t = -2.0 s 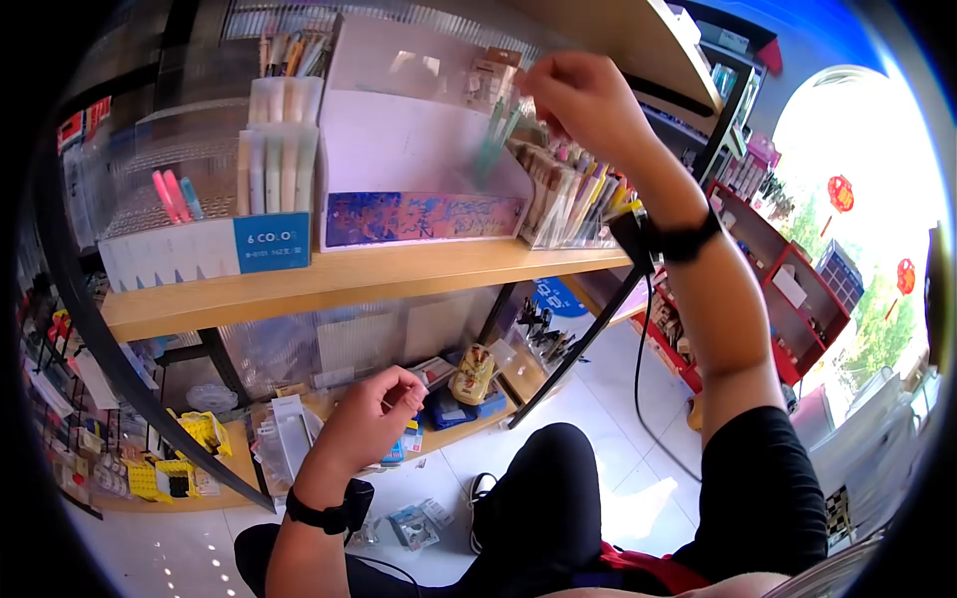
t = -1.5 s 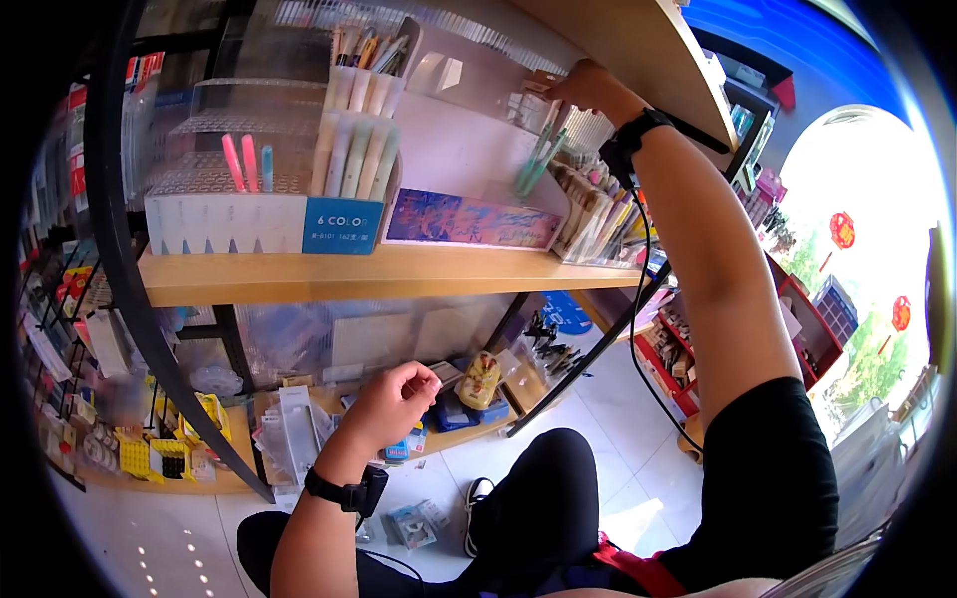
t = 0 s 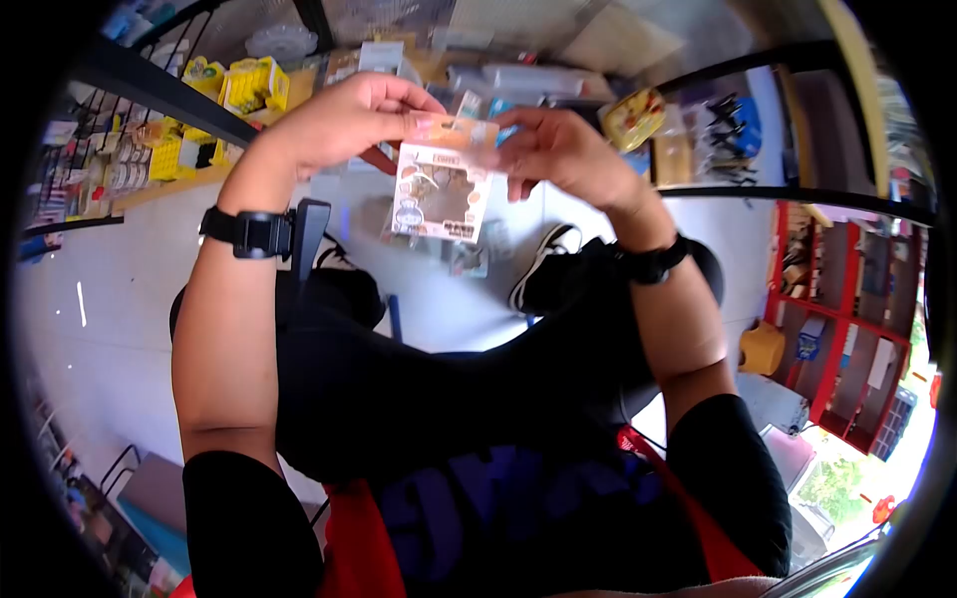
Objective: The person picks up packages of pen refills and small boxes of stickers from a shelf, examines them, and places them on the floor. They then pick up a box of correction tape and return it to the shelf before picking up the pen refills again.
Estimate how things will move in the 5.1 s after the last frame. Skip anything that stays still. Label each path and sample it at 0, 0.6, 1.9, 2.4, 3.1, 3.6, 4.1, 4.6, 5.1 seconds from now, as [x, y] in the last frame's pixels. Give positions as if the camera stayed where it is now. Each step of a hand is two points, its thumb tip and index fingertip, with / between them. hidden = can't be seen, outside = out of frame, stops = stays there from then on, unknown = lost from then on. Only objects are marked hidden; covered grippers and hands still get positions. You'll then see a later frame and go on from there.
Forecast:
pink and white window package: [443, 179] [395, 229] [409, 224] stops
left hand: [430, 121]/[437, 117] [393, 195]/[396, 196] [425, 202]/[411, 200] [651, 368]/[638, 362] [669, 435]/[677, 430] [541, 139]/[545, 135] unknown
right hand: [494, 159]/[486, 140] [544, 166]/[539, 145] [608, 372]/[590, 344] [737, 257]/[705, 245] [603, 133]/[585, 139] [564, 137]/[547, 136] unknown

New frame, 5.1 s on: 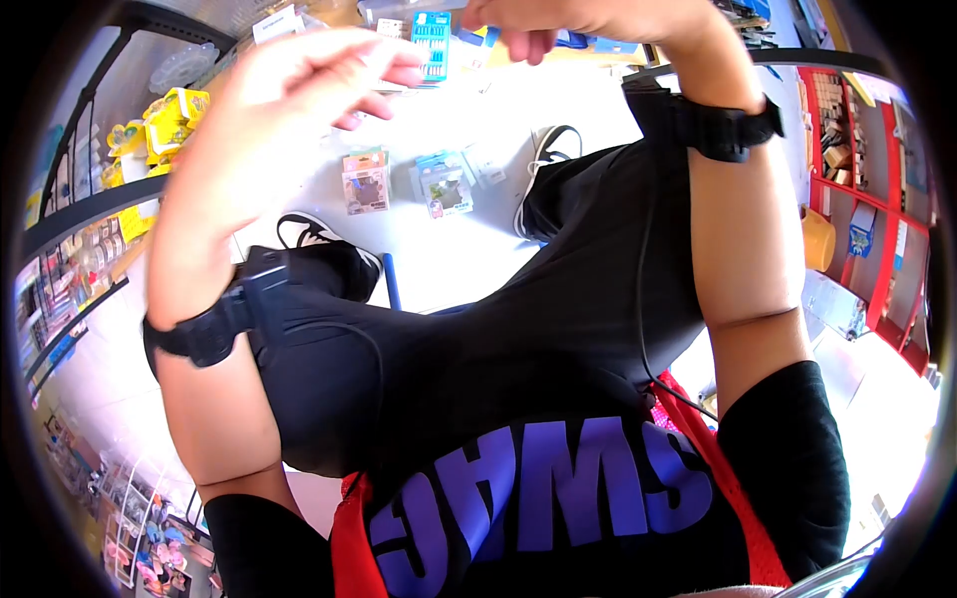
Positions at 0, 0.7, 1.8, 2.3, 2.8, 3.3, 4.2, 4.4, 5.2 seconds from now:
right hand: [498, 20]/[495, 31] [669, 29]/[654, 35] [884, 98]/[838, 96] [344, 124]/[378, 141] [480, 143]/[503, 155] [467, 146]/[468, 128] [449, 178]/[452, 150] [441, 179]/[450, 154] [450, 148]/[464, 154]

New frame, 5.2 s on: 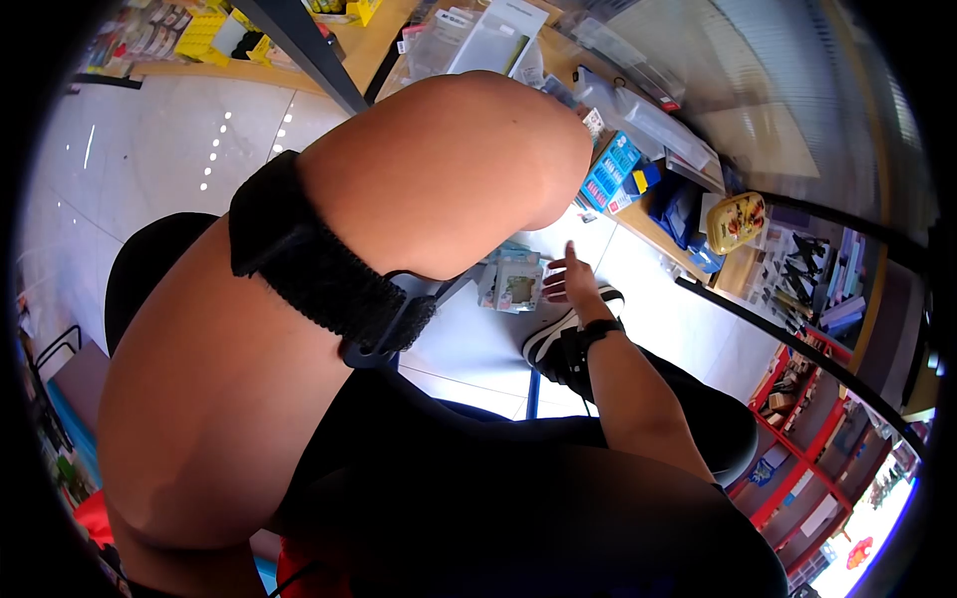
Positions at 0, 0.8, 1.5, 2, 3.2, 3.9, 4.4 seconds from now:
small white pen refill box: hidden [547, 280] [547, 272] [605, 278] hidden hidden hidden
left hand: [521, 170]/[509, 155] [536, 172]/[543, 153] [523, 188]/[536, 174] [555, 213]/[571, 189] [861, 513]/[878, 439] unknown
right hand: [541, 256]/[541, 265] [535, 284]/[557, 262] [535, 286]/[557, 256] [597, 277]/[611, 252] unknown

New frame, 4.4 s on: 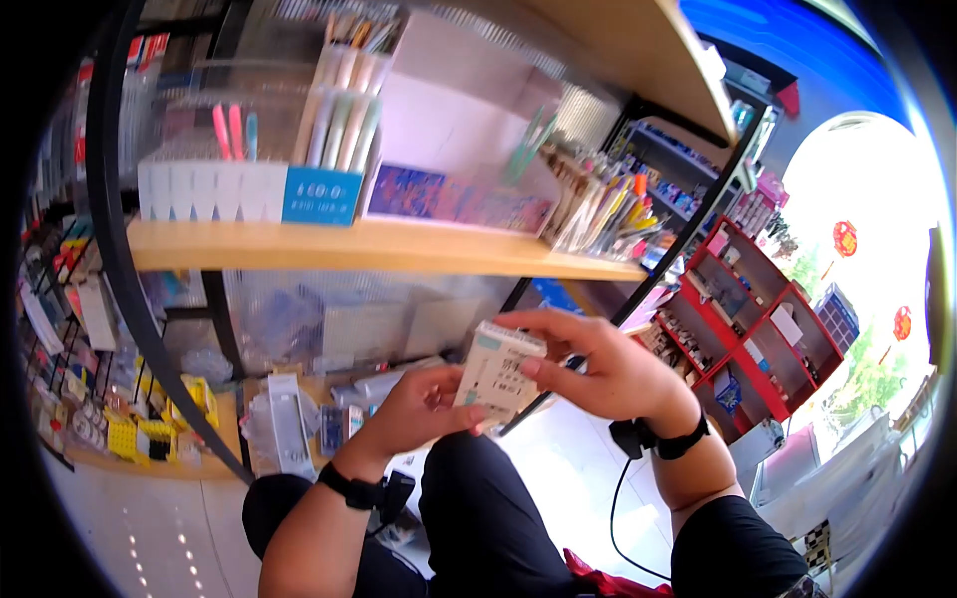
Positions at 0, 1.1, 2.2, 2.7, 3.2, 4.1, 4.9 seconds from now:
small white pen refill box: [498, 371] [424, 497] hidden hidden hidden [423, 509] [423, 509]
blue and white window package: [396, 518] [396, 518] hidden hidden hidden [413, 435] [515, 343]
blue and white window package: hidden hidden hidden hidden hidden [395, 435] [406, 398]
left hand: [483, 410]/[493, 382] [336, 434]/[328, 428] [311, 438]/[303, 435] [314, 443]/[305, 434] [325, 443]/[315, 440] [424, 459]/[392, 407] [420, 427]/[403, 390]
right hand: [530, 363]/[505, 319] [431, 489]/[425, 487] [367, 524]/[379, 497] [381, 524]/[388, 500] [385, 519]/[390, 498] [386, 420]/[399, 391] [530, 276]/[495, 278]

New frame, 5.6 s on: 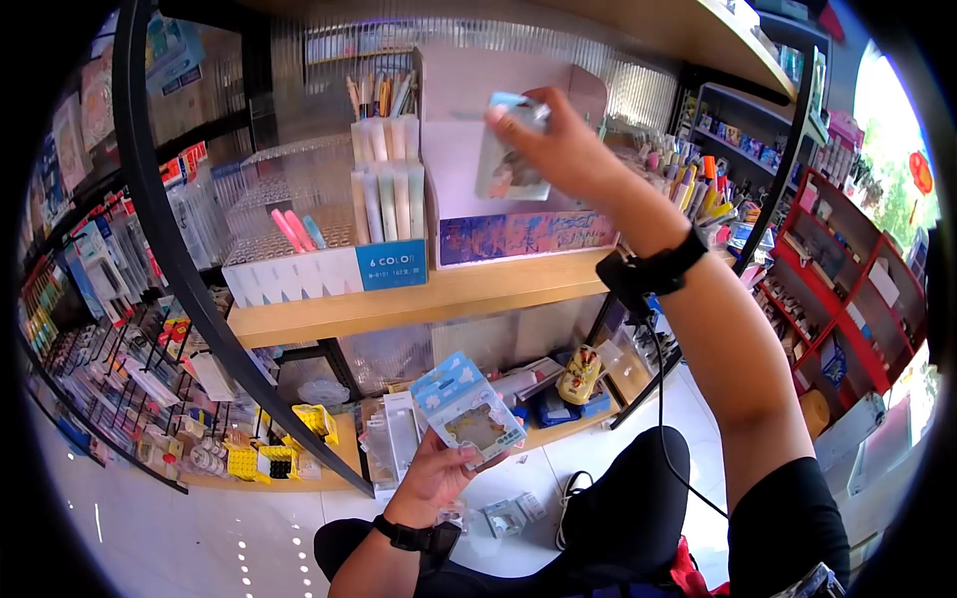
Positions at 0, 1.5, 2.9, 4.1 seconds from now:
blue and white window package: [514, 148] [452, 180] [452, 180] hidden
blue and white window package: [468, 411] [486, 422] [476, 173] [462, 184]
left hand: [475, 450]/[475, 392] [486, 461]/[490, 407] [435, 408]/[474, 388] [441, 408]/[470, 387]
right hand: [486, 114]/[523, 103] [492, 184]/[507, 127] [504, 165]/[514, 122] [483, 200]/[495, 155]

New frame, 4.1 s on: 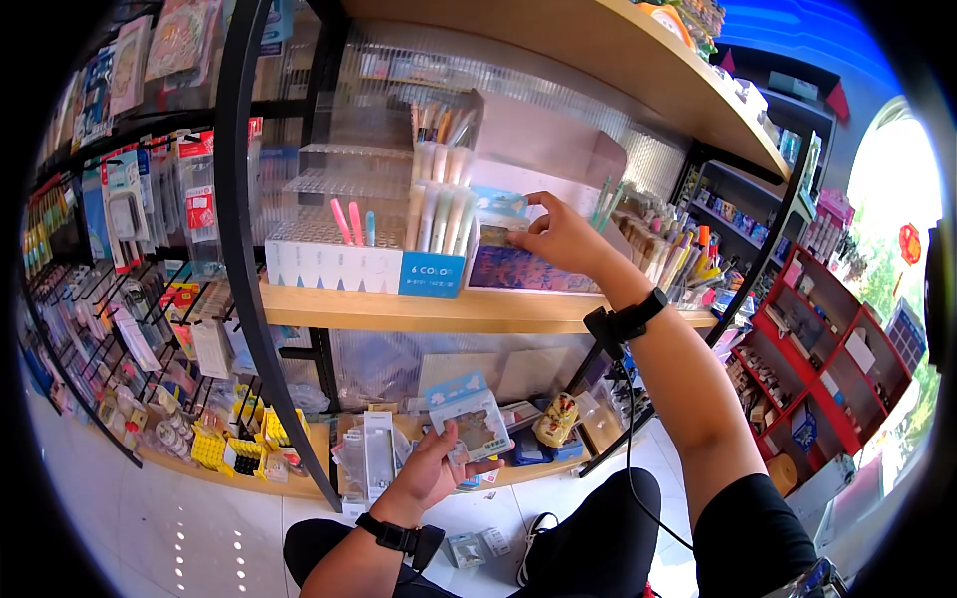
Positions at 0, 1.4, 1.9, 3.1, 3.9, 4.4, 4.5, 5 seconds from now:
blue and white window package: [470, 419] [546, 207] [513, 208] [513, 220] [509, 220] [510, 218] [509, 218] [535, 206]
left hand: [450, 414]/[476, 401] [460, 432]/[481, 405] [462, 433]/[482, 408] [470, 437]/[491, 421] unknown
right hand: [515, 235]/[529, 199] [573, 200]/[578, 177] [537, 204]/[543, 179] [533, 220]/[530, 184] [524, 225]/[533, 184] [533, 213]/[536, 193] [533, 215]/[537, 196] [563, 206]/[568, 184]

